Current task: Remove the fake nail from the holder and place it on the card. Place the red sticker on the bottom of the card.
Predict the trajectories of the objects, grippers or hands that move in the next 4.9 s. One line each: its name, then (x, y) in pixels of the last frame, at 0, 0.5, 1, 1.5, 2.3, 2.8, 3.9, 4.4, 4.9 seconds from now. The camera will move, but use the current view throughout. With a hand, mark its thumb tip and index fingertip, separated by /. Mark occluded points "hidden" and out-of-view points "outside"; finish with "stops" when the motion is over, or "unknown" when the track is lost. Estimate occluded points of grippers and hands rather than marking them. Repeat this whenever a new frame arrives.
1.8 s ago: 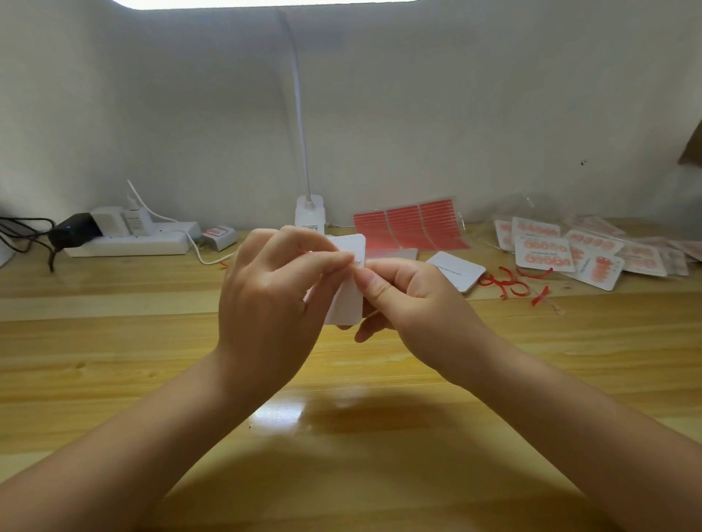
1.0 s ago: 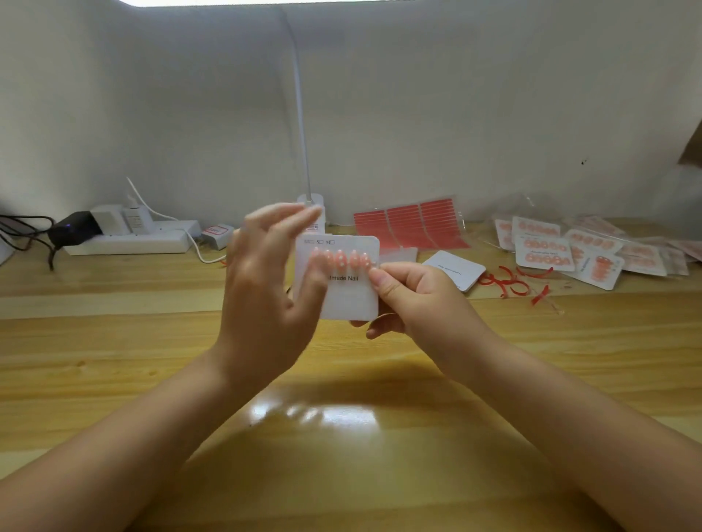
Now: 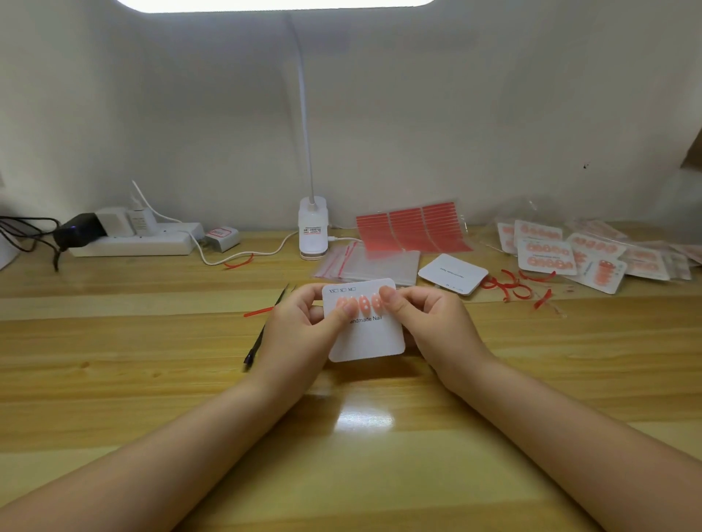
white card with pink fake nails: (363, 320) (360, 319) (361, 321) (358, 333) (370, 352) stops
red sticker strip: (259, 312) (259, 312) (259, 312) (259, 312) (269, 308) (264, 289) (351, 264) (364, 268) (353, 252)
clear plastic sticker backing sheet: hidden hidden hidden hidden (267, 311) (263, 296) (356, 264) (366, 266) (359, 226)
left hand: (354, 303)/(349, 288) (352, 299)/(345, 289) (344, 297)/(345, 295) (337, 309)/(340, 301) (265, 308)/(251, 303) (259, 302)/(251, 284) (342, 281)/(329, 253) (351, 280)/(341, 239) (325, 228)/(306, 209)
right hand: (382, 289)/(374, 307) (381, 299)/(370, 305) (378, 301)/(369, 309) (375, 310)/(368, 318) (377, 327)/(372, 311) (376, 324)/(372, 313) (357, 279)/(352, 240) (363, 266)/(360, 241) (373, 263)/(374, 261)

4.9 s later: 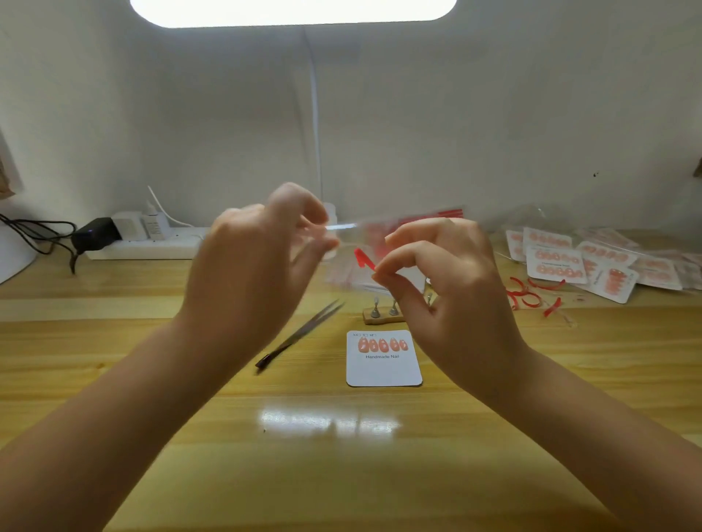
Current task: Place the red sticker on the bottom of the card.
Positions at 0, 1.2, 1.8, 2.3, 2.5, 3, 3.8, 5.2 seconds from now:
white card with pink fake nails: (383, 359) (383, 359) (382, 358) (382, 355) (377, 340) (356, 245) (350, 232) (349, 242)
red sticker strip: (365, 260) (361, 289) (349, 301) (347, 319) (362, 322) (335, 242) (343, 243) (347, 273)
left hand: (337, 236)/(319, 216) (362, 291)/(356, 252) (347, 302)/(347, 269) (352, 317)/(351, 285) (362, 325)/(358, 290) (332, 248)/(319, 207) (344, 240)/(334, 205) (365, 271)/(344, 243)
right hand: (384, 270)/(384, 268) (386, 299)/(358, 296) (390, 378)/(396, 329) (396, 387)/(398, 324) (386, 374)/(391, 306) (381, 282)/(366, 269) (378, 271)/(360, 255) (367, 279)/(358, 272)

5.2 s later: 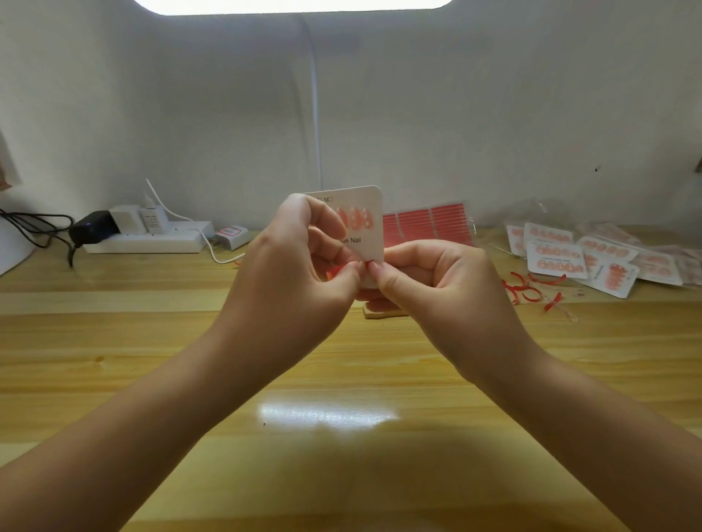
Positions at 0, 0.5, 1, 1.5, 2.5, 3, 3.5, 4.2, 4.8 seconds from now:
white card with pink fake nails: (350, 234) (350, 234) (364, 225) (369, 221) (368, 226) (394, 254) (397, 254) (382, 246) (374, 242)
red sticker strip: (349, 264) (362, 262) (364, 248) (363, 242) (364, 248) (365, 270) (369, 270) (360, 264) (363, 260)
left hand: (366, 264)/(345, 235) (368, 264)/(322, 232) (330, 238)/(318, 213) (301, 235)/(304, 199) (331, 242)/(314, 215) (340, 259)/(326, 236) (346, 257)/(327, 238) (351, 242)/(319, 198) (332, 237)/(312, 205)
right hand: (368, 272)/(359, 265) (373, 269)/(366, 264) (393, 253)/(385, 248) (397, 248)/(389, 241) (393, 259)/(386, 247) (370, 272)/(370, 259) (375, 269)/(375, 260) (368, 278)/(368, 259) (388, 274)/(372, 256)

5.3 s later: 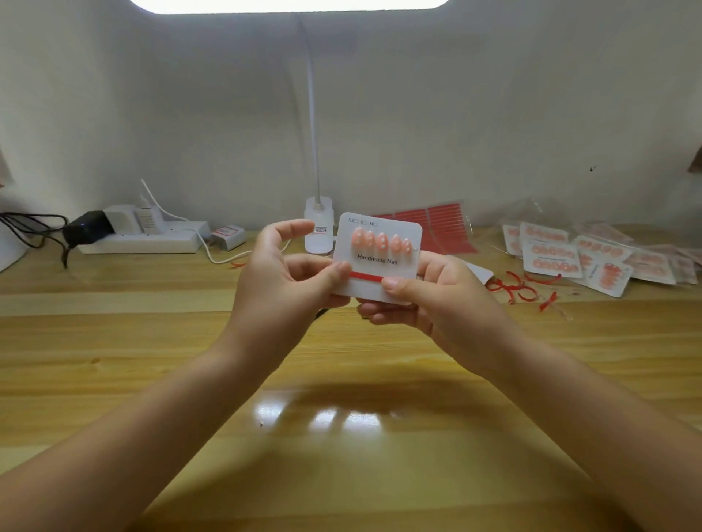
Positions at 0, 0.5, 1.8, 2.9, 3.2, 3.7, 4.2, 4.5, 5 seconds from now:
white card with pink fake nails: (376, 259) (356, 280) (353, 296) (350, 297) (348, 297) (345, 299) (337, 304) (338, 299) (345, 301)
red sticker strip: (367, 277) (353, 296) hidden hidden hidden (334, 318) (339, 316) stops
left hand: (346, 263)/(319, 223) (343, 295)/(321, 244) (360, 315)/(354, 267) (357, 316)/(362, 283) (358, 314)/(356, 290) (353, 319)/(353, 286) (352, 317)/(351, 305) (351, 311)/(357, 287) (354, 314)/(358, 287)
right hand: (382, 282)/(366, 270) (368, 310)/(366, 310) (358, 328)/(347, 327) stops

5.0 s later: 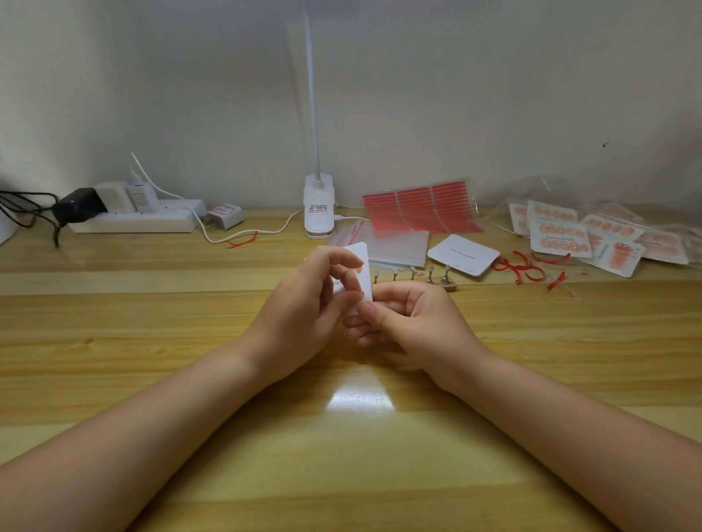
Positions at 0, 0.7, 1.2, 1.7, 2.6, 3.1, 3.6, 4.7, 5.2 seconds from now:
left hand: (356, 293)/(360, 264) (355, 289)/(363, 252) (360, 284)/(360, 246) (352, 288)/(355, 262) (358, 286)/(361, 257) (356, 291)/(353, 256) (357, 288)/(355, 252) (356, 288)/(356, 252) (358, 289)/(357, 258)
right hand: (361, 309)/(350, 304) (364, 297)/(354, 294) (365, 296)/(353, 292) (361, 304)/(350, 301) (364, 294)/(350, 295) stops

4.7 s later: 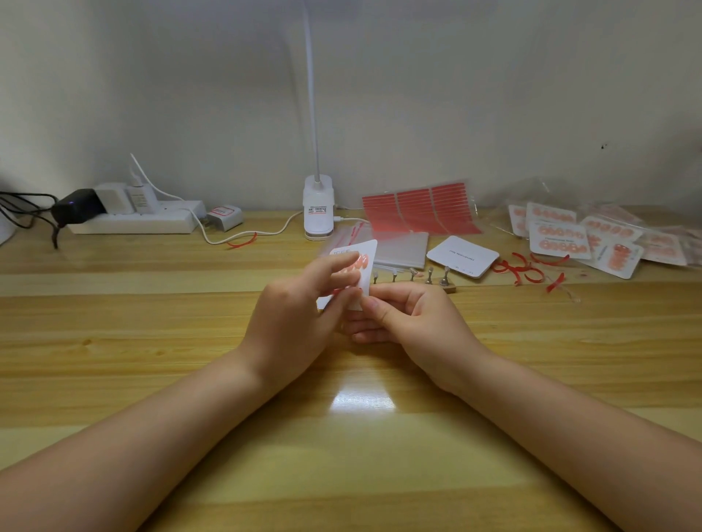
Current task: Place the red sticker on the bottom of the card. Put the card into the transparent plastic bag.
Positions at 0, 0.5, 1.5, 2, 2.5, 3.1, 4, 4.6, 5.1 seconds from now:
white card with pink fake nails: (346, 277) (346, 277) (354, 261) (349, 269) (340, 304) (393, 332) (348, 278) (358, 331) (369, 332)
red sticker strip: (337, 291) (339, 290) (250, 238) (272, 247) (295, 257) (514, 231) hidden hidden hidden
left hand: (355, 289)/(356, 253) (358, 290)/(357, 259) (237, 214)/(220, 199) (269, 251)/(261, 235) (297, 235)/(286, 212) (516, 212)/(500, 170) (310, 254)/(302, 240) (340, 319)/(338, 274) (352, 316)/(347, 270)
right hand: (363, 300)/(346, 299) (361, 299)/(344, 298) (377, 290)/(368, 287) (374, 294)/(363, 290) (366, 315)/(357, 279) (388, 325)/(388, 335) (379, 298)/(376, 273) (424, 282)/(448, 263) (427, 289)/(438, 279)

